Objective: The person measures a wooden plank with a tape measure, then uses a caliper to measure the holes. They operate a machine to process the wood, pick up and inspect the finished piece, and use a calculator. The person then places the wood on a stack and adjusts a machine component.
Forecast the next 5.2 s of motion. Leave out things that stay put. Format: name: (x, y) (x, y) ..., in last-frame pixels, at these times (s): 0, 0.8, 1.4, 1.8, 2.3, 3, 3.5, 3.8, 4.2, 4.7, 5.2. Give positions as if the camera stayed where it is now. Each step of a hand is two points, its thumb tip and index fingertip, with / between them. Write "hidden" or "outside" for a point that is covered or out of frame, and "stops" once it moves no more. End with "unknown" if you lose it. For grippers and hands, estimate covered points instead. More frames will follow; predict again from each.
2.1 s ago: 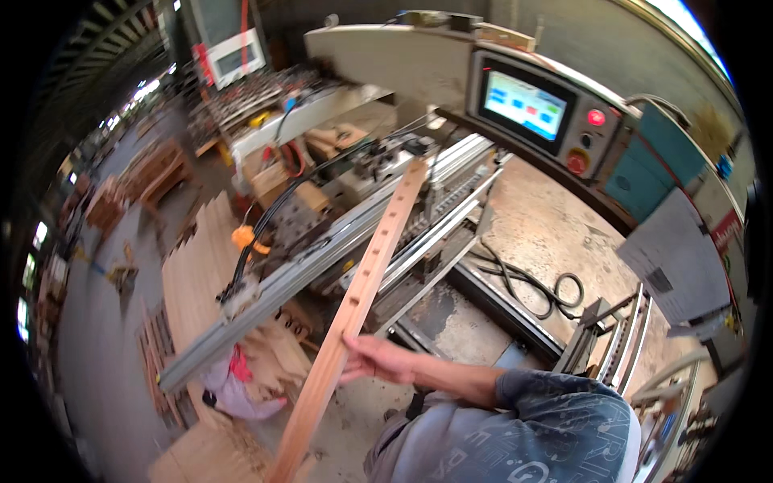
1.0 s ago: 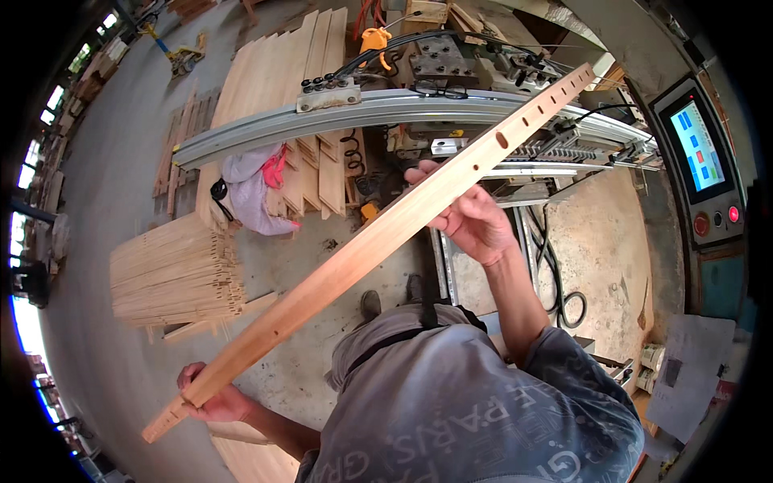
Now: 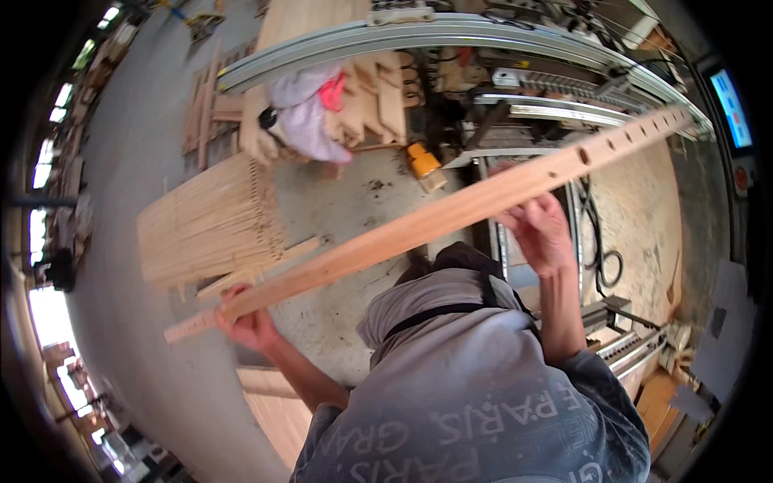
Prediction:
long wooden plank with drilled holes: (362, 250) (409, 312) (359, 347) (375, 397) (422, 464) (523, 478) (541, 457) (529, 443) (510, 442) (498, 432) (479, 444)
left hand: (218, 312)/(222, 300) (170, 308)/(196, 268) (174, 227)/(220, 216) (196, 246)/(267, 242) (281, 391)/(367, 385) (519, 462)/(536, 453) (564, 468)/(574, 459) outside/(557, 479) outside outside outside
right hand: (531, 203)/(508, 172) (563, 315)/(546, 285) (490, 436)/(509, 407) (448, 469)/(469, 445) outside/(468, 471) outside/(526, 482) outside outside (504, 469)/(504, 470) (504, 467)/(506, 468) (498, 476)/(501, 474)

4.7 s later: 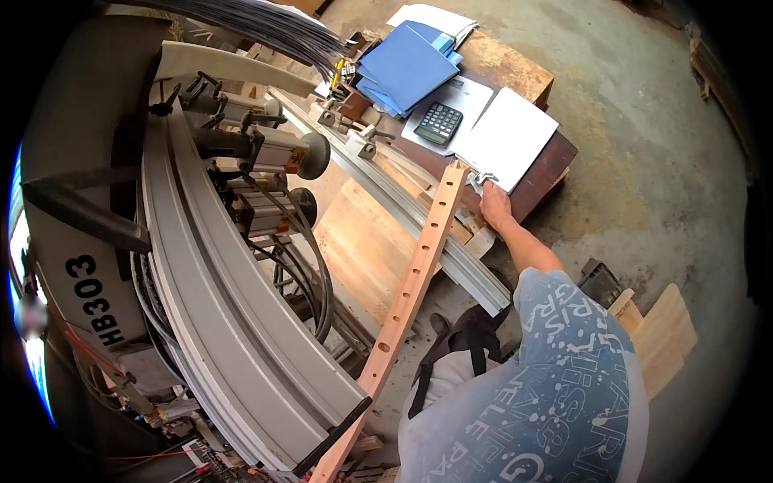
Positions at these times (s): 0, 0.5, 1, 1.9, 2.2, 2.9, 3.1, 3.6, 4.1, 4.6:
long wooden plank with drilled holes: (368, 386) (350, 441) (351, 432) (371, 436) stops
metal vernier caliper: (479, 181) (501, 211) (558, 211) (413, 371) (412, 374) (411, 371) (413, 368) (412, 376) stops
right hand: (486, 198)/(487, 190) (494, 217)/(490, 213) (558, 237)/(560, 230) (388, 411)/(372, 407) (385, 413)/(370, 410) (384, 406)/(367, 404) (388, 402)/(368, 405) (386, 409)/(365, 417) (383, 408)/(374, 414) (383, 408)/(366, 416)

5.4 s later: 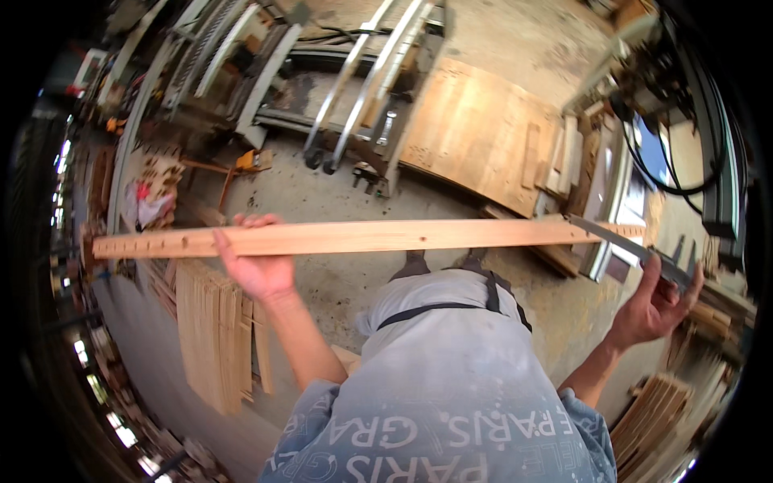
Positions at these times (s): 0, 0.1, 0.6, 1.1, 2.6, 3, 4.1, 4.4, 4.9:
long wooden plank with drilled holes: (417, 235) (416, 233) (328, 256) (295, 256) (305, 252) (306, 255) (302, 246) (305, 244) (343, 229)
metal vernier caliper: (640, 252) (628, 240) (154, 222) (125, 240) (130, 260) (134, 253) (131, 250) (127, 249) (140, 198)
left hand: (213, 233)/(237, 219) (208, 243)/(240, 218) (216, 263)/(240, 225) (219, 256)/(243, 222) (229, 251)/(261, 214) (226, 250)/(258, 210) (223, 245)/(257, 199) (223, 240)/(257, 197) (227, 229)/(259, 193)
right hand: (653, 264)/(693, 263) (649, 251)/(697, 245) unknown

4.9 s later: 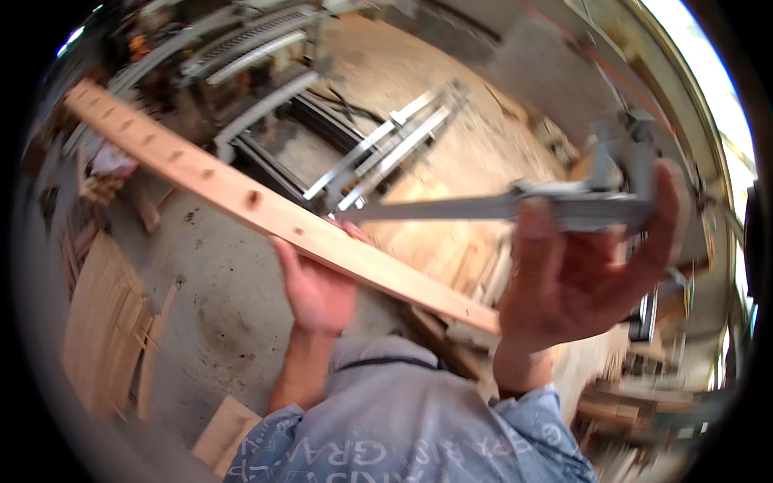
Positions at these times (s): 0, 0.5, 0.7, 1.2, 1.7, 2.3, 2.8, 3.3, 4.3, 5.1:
long wooden plank with drilled holes: (405, 283) (450, 305) (441, 305) (448, 306) (453, 304) (458, 302) (440, 300) (379, 289) (406, 324) (405, 239)
metal vernier caliper: (525, 208) (549, 329) (546, 322) (543, 314) (539, 324) (538, 321) (540, 320) (535, 382) hidden hidden
left hand: (269, 241)/(329, 224) (269, 234)/(320, 223) (273, 235)/(317, 221) (267, 235)/(319, 226) (278, 235)/(325, 222) (271, 228)/(326, 217) (272, 226)/(316, 212) (252, 222)/(287, 212) (238, 279)/(279, 270) (238, 252)/(249, 250)
right hand: (523, 214)/(651, 170) (556, 331)/(599, 321) (547, 324)/(591, 312) (536, 319)/(587, 302) (533, 328)/(585, 314) (531, 325)/(584, 317) (547, 325)/(583, 315) (531, 402)/(529, 404) (505, 358)/(491, 352) (484, 278)/(468, 272)

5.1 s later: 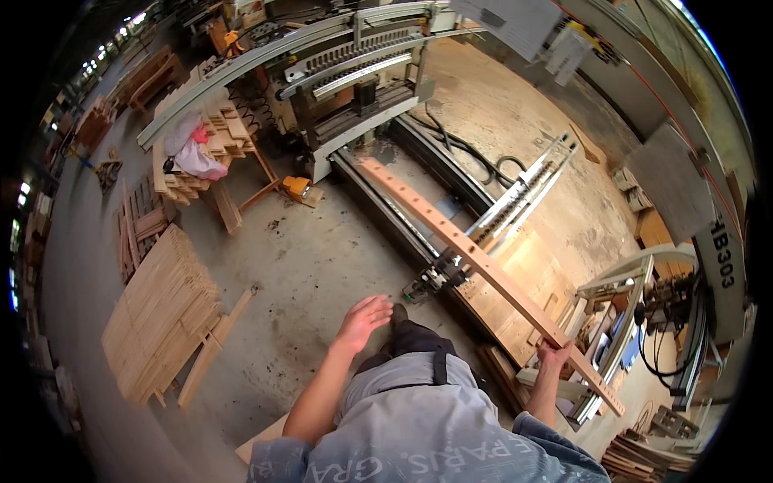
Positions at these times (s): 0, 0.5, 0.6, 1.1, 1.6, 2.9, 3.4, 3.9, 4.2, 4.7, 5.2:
long wooden plank with drilled holes: (513, 293) (519, 296) (526, 298) (516, 265) (528, 277) stops
left hand: (375, 301)/(384, 298) (291, 268)/(295, 270) (288, 262)/(292, 264) (267, 204)/(275, 212) (284, 160)/(290, 173) (296, 158)/(301, 161) (301, 163)/(303, 166) (303, 167)/(301, 170) stops
right hand: (575, 340)/(562, 332) (577, 348)/(567, 339) (578, 340)/(568, 332) (563, 264)/(564, 278) (272, 201)/(274, 205) (259, 219)/(261, 216) (259, 215)/(260, 211) stops

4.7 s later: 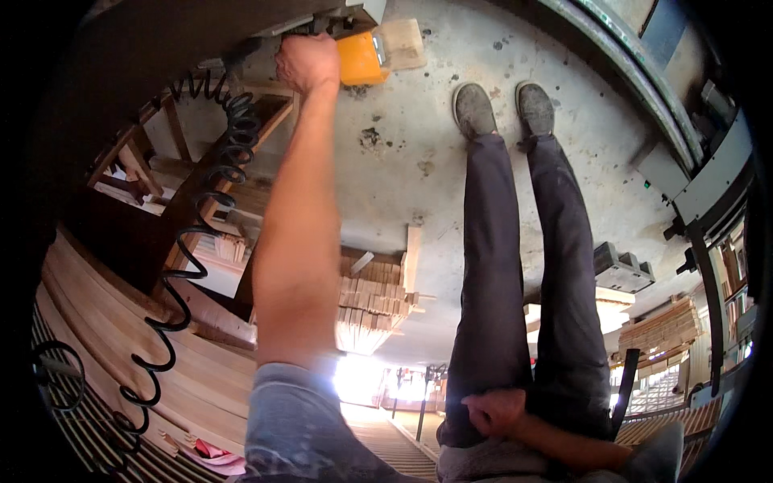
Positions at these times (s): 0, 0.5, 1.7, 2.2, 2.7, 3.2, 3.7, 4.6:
left hand: (322, 32)/(307, 42) (324, 40)/(317, 49) (320, 38)/(303, 51) (322, 37)/(316, 42) (382, 74)/(360, 71) (603, 313)/(598, 270) unknown
right hand: (470, 411)/(465, 405) (474, 410)/(468, 405) (476, 412)/(470, 406) (474, 411)/(469, 404) (475, 403)/(471, 395) (642, 407)/(640, 397) (696, 351)/(693, 341) (718, 379)/(724, 368)

